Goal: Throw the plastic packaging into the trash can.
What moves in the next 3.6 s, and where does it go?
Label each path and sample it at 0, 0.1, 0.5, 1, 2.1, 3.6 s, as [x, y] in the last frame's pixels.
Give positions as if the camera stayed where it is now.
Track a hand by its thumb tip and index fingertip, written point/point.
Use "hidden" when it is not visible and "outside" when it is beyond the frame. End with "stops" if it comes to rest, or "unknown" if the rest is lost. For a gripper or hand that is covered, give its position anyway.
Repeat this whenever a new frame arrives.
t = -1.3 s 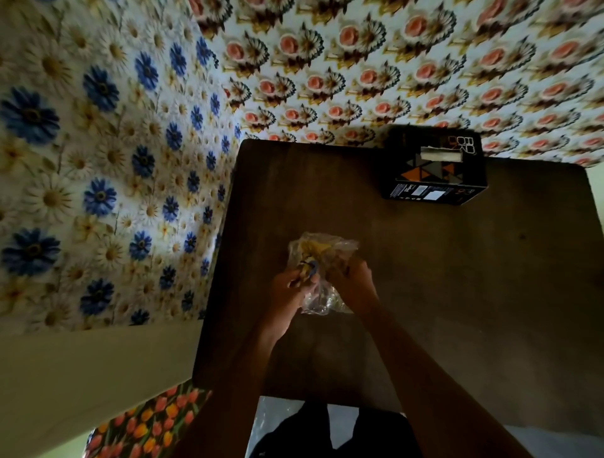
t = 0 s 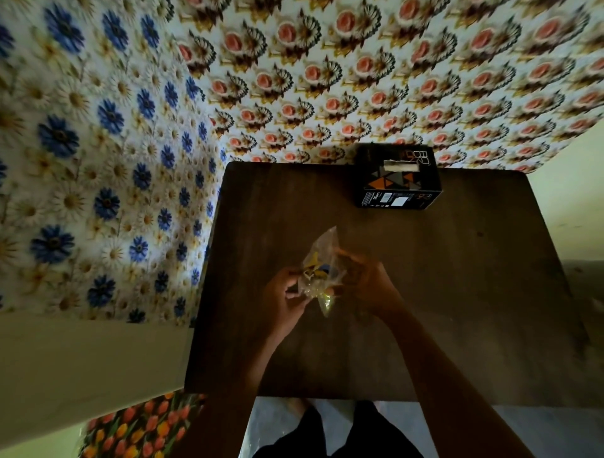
clear plastic packaging with yellow wrappers: [321, 272] [320, 275] [338, 286] [540, 323] outside hidden
left hand: [313, 297]/[307, 278] [313, 298]/[308, 281] [334, 297]/[328, 278] [503, 330]/[498, 314] outside [516, 284]/[509, 280]
right hand: [332, 293]/[334, 253] [330, 294]/[330, 261] [343, 297]/[347, 288] [535, 337]/[538, 331] outside [528, 282]/[527, 280]

